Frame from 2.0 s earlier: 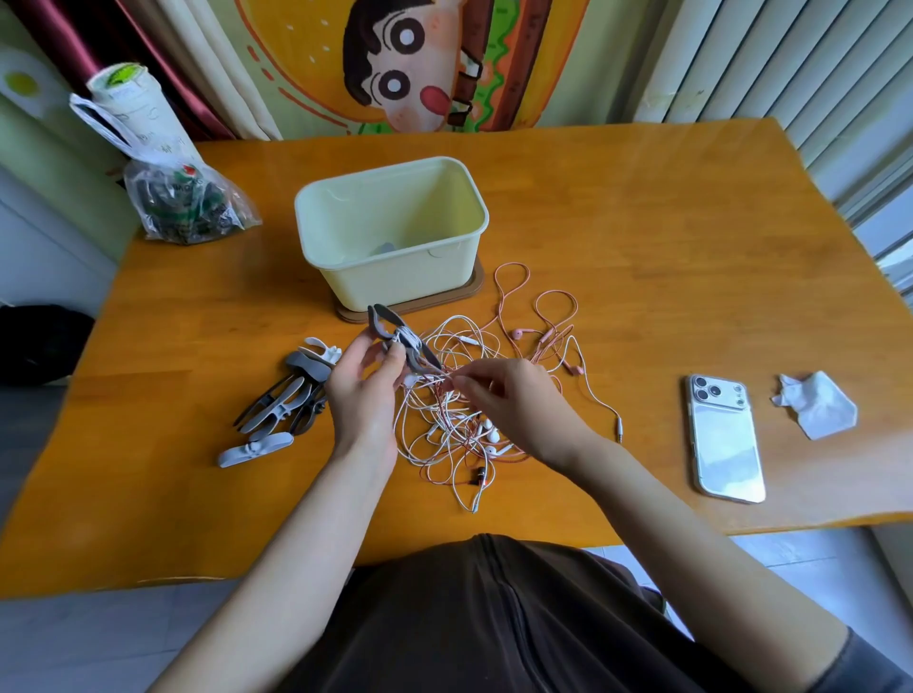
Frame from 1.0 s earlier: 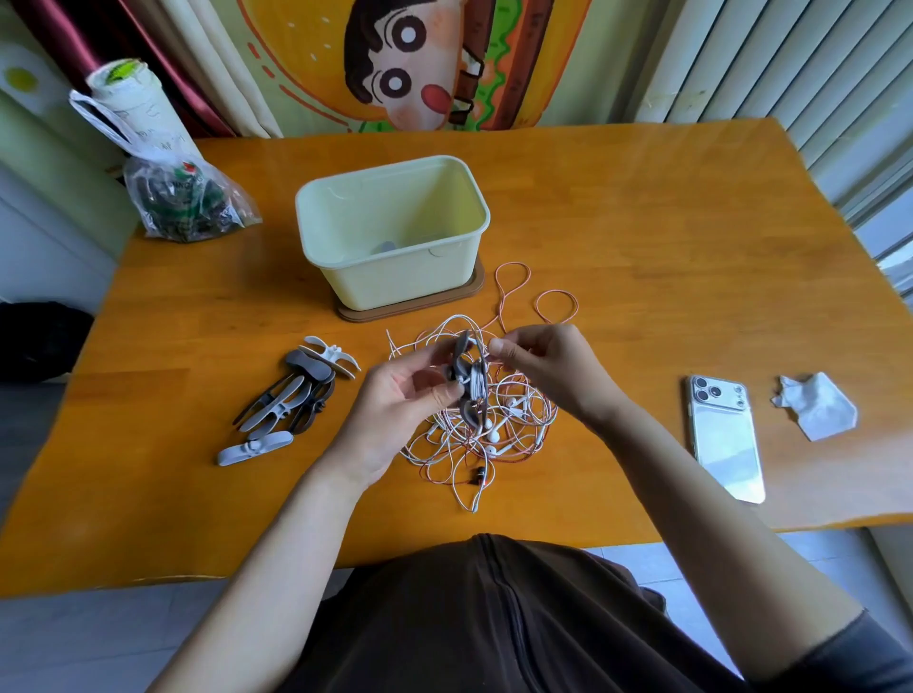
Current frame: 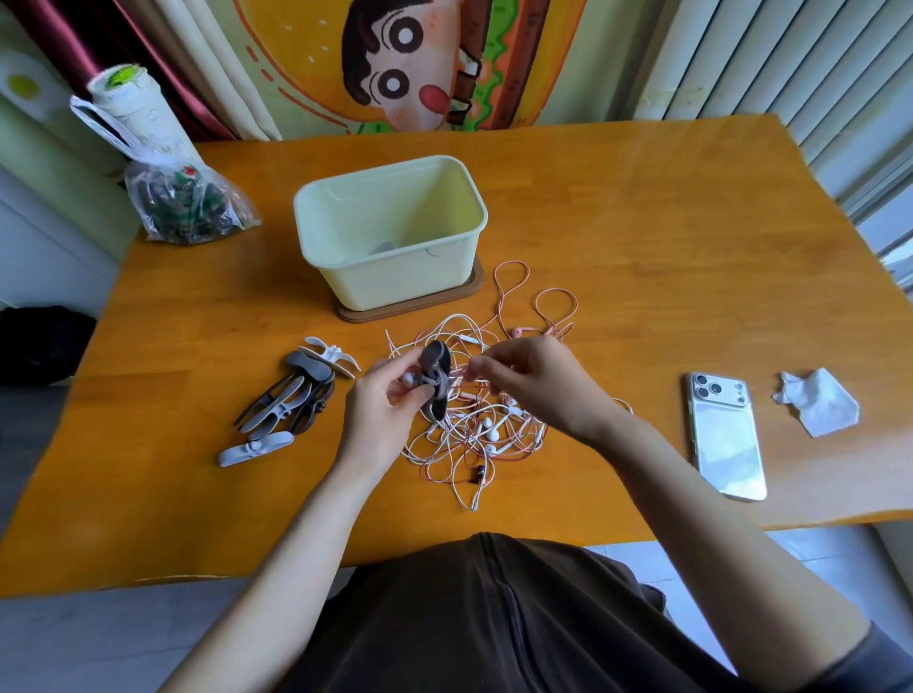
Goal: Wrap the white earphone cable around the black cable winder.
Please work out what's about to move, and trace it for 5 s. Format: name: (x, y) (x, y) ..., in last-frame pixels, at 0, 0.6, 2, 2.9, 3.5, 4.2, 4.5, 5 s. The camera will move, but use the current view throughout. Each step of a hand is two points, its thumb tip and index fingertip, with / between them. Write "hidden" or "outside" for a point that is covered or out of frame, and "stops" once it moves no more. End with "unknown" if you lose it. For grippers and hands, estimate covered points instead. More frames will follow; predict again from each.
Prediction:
dark gray cable winder: (435, 379) (455, 351) (415, 350) (446, 375) (473, 406) (453, 355) (414, 342) (432, 366)
white earphones: (439, 377) (456, 353) (419, 353) (448, 376) (476, 407) (455, 354) (420, 343) (435, 372)
left hand: (428, 386)/(423, 341) (456, 365)/(460, 321) (406, 355)/(414, 343) (436, 379)/(443, 334) (463, 401)/(480, 359) (445, 359)/(453, 328) (403, 346)/(404, 320) (420, 371)/(417, 327)
right hand: (469, 355)/(465, 377) (475, 340)/(474, 384) (479, 379)/(464, 400) (474, 366)/(467, 388) (486, 339)/(495, 361) (475, 358)/(464, 399) (461, 382)/(458, 418) (455, 381)/(446, 407)

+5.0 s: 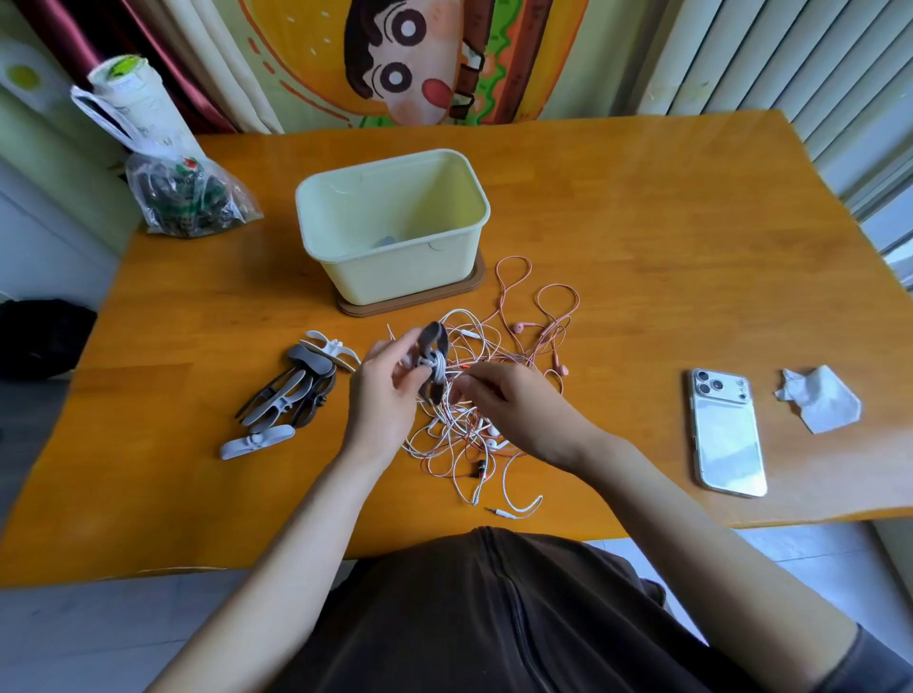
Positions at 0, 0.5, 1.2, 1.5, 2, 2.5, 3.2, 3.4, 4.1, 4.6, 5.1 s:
dark gray cable winder: (434, 360) (475, 418) (434, 346) (443, 370) (476, 424) (449, 355) (441, 361) (441, 378) (473, 406) (433, 346) (456, 369)
white earphones: (437, 366) (479, 418) (439, 348) (445, 374) (480, 421) (453, 355) (445, 365) (444, 379) (480, 406) (437, 346) (458, 366)
left hand: (421, 364)/(419, 320) (466, 415)/(488, 362) (425, 349)/(427, 318) (431, 374)/(427, 330) (466, 425)/(488, 371) (441, 365)/(450, 330) (429, 367)/(424, 322) (432, 382)/(430, 334) (467, 405)/(488, 366) (424, 354)/(429, 329) (453, 370)/(447, 328)
right hand: (457, 374)/(447, 401) (490, 351)/(504, 371) (466, 392)/(458, 415) (470, 387)/(461, 408) (486, 358)/(497, 373) (473, 388)/(472, 418) (469, 387)/(455, 407) (483, 372)/(477, 393) (488, 370)/(495, 391) (470, 391)/(458, 412) (488, 360)/(482, 360)

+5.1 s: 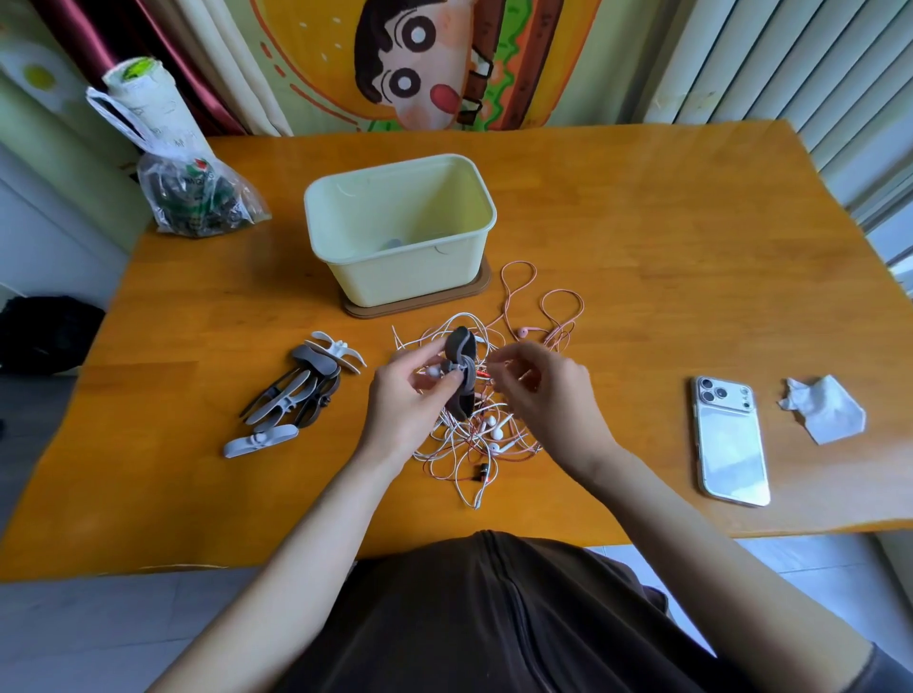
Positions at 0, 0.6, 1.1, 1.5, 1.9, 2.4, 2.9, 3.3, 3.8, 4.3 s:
dark gray cable winder: (461, 372) (479, 381) (484, 380) (484, 381) (475, 373) (467, 364) stops
left hand: (458, 373)/(453, 331) (484, 398)/(483, 349) (486, 397)/(481, 347) (489, 397)/(487, 353) (485, 382)/(486, 352) (457, 359)/(453, 336) (453, 356)/(458, 335) (449, 366)/(455, 340) (451, 363)/(456, 343) (454, 362)/(457, 361)
right hand: (494, 363)/(487, 364) (501, 359)/(489, 349) (492, 353)/(490, 347) (488, 355)/(493, 349) (477, 355)/(475, 353) (472, 363)/(471, 356) (475, 359)/(476, 347) (475, 358)/(472, 353) (474, 357)/(475, 357) (477, 349)/(480, 353)

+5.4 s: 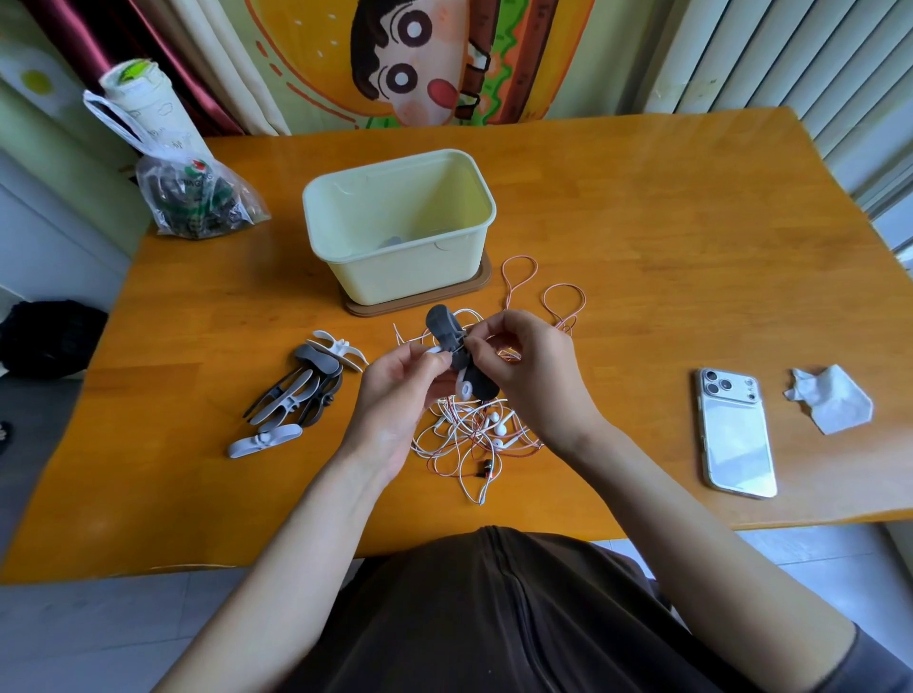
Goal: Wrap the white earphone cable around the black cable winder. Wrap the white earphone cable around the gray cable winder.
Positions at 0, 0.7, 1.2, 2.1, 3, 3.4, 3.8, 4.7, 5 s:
dark gray cable winder: (461, 351) (464, 353) (460, 352) (465, 349) (452, 252) (412, 197) (410, 234) (419, 234) (419, 234)
white earphones: (456, 360) (458, 361) (456, 360) (458, 355) (448, 257) (410, 199) (403, 238) stops
left hand: (446, 354)/(456, 354) (454, 359)/(466, 358) (452, 359)/(464, 355) (458, 359)/(468, 349) (430, 277)/(425, 261) (382, 254)/(387, 248) (381, 257)/(387, 252) (415, 342)/(419, 326) (426, 378)/(425, 371)
right hand: (469, 339)/(471, 342) (474, 340)/(477, 343) (471, 340)/(474, 341) (475, 332)/(473, 337) (449, 268)/(459, 253) (416, 199)/(432, 211) (414, 245)/(425, 238) (468, 335)/(467, 307) (456, 359)/(447, 331)

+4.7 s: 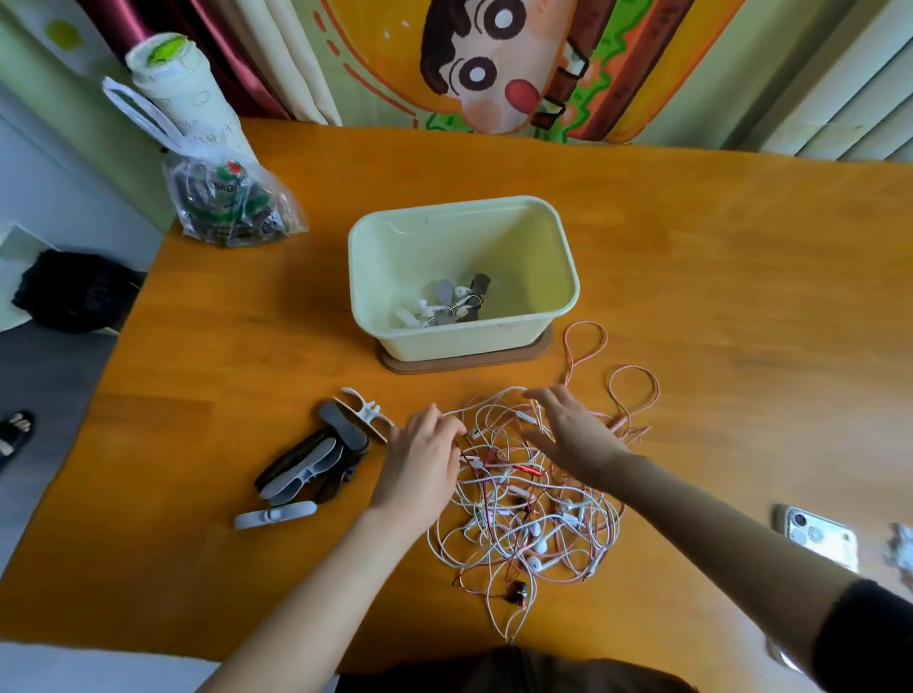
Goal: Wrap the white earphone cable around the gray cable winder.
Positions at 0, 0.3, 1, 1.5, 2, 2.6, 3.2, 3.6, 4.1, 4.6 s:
white earphones: (514, 493) (504, 481) (515, 441) (522, 367) (552, 379) (614, 212) (520, 337) (453, 344) (428, 373) (556, 362)
left hand: (459, 439)/(465, 415) (464, 472)/(463, 458) (436, 474)/(445, 473) (505, 426)/(504, 379) (526, 404)/(533, 418) (546, 397)/(549, 380) (543, 386)/(568, 395) (456, 370)/(483, 375) (414, 382)/(432, 382) (572, 440)/(586, 411)
right hand: (519, 430)/(521, 389) (501, 454)/(494, 413) (558, 431)/(547, 410) (560, 392)/(544, 377) (615, 421)/(603, 423) (719, 260)/(684, 282) (586, 436)/(551, 396) (538, 507)/(543, 454) (552, 490)/(545, 503) (600, 415)/(583, 437)

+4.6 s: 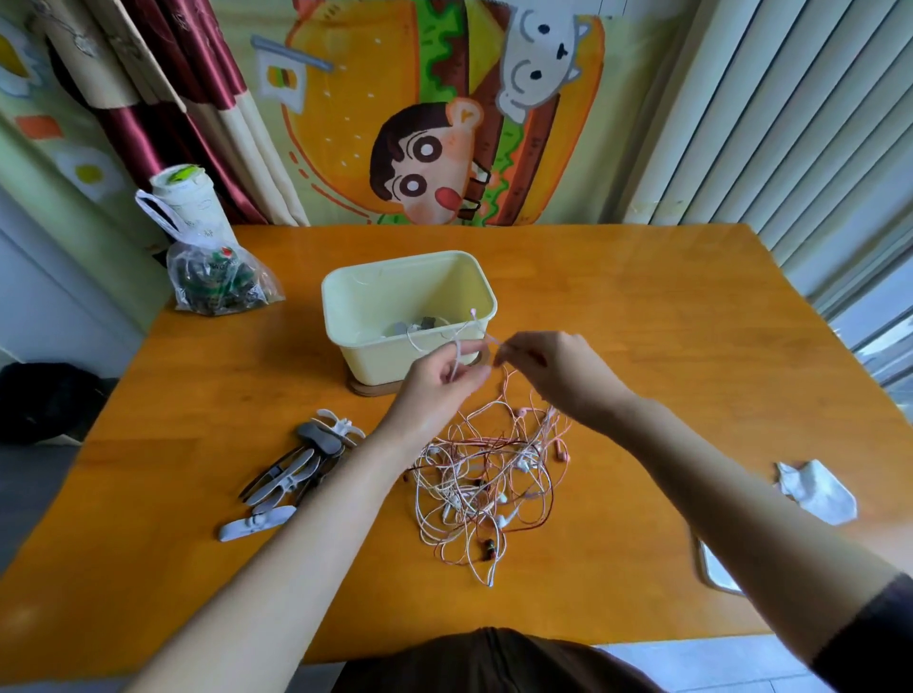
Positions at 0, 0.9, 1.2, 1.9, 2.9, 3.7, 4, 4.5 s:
white earphones: (482, 346) (446, 372) (485, 365) (481, 384) (504, 405) (519, 407) (546, 406) (515, 391)
left hand: (486, 364)/(493, 346) (419, 347)/(434, 344) (480, 359)/(495, 360) (433, 356)/(444, 366) (467, 406)/(468, 423) (490, 409)/(494, 433) (468, 425)/(474, 446) (523, 377)/(527, 398)
right hand: (502, 346)/(495, 365) (531, 386)/(524, 404) (505, 336)/(505, 356) (548, 392)/(540, 404) (563, 382)/(547, 397) (559, 399)/(548, 417) (635, 383)/(620, 396) (523, 400)/(503, 366)

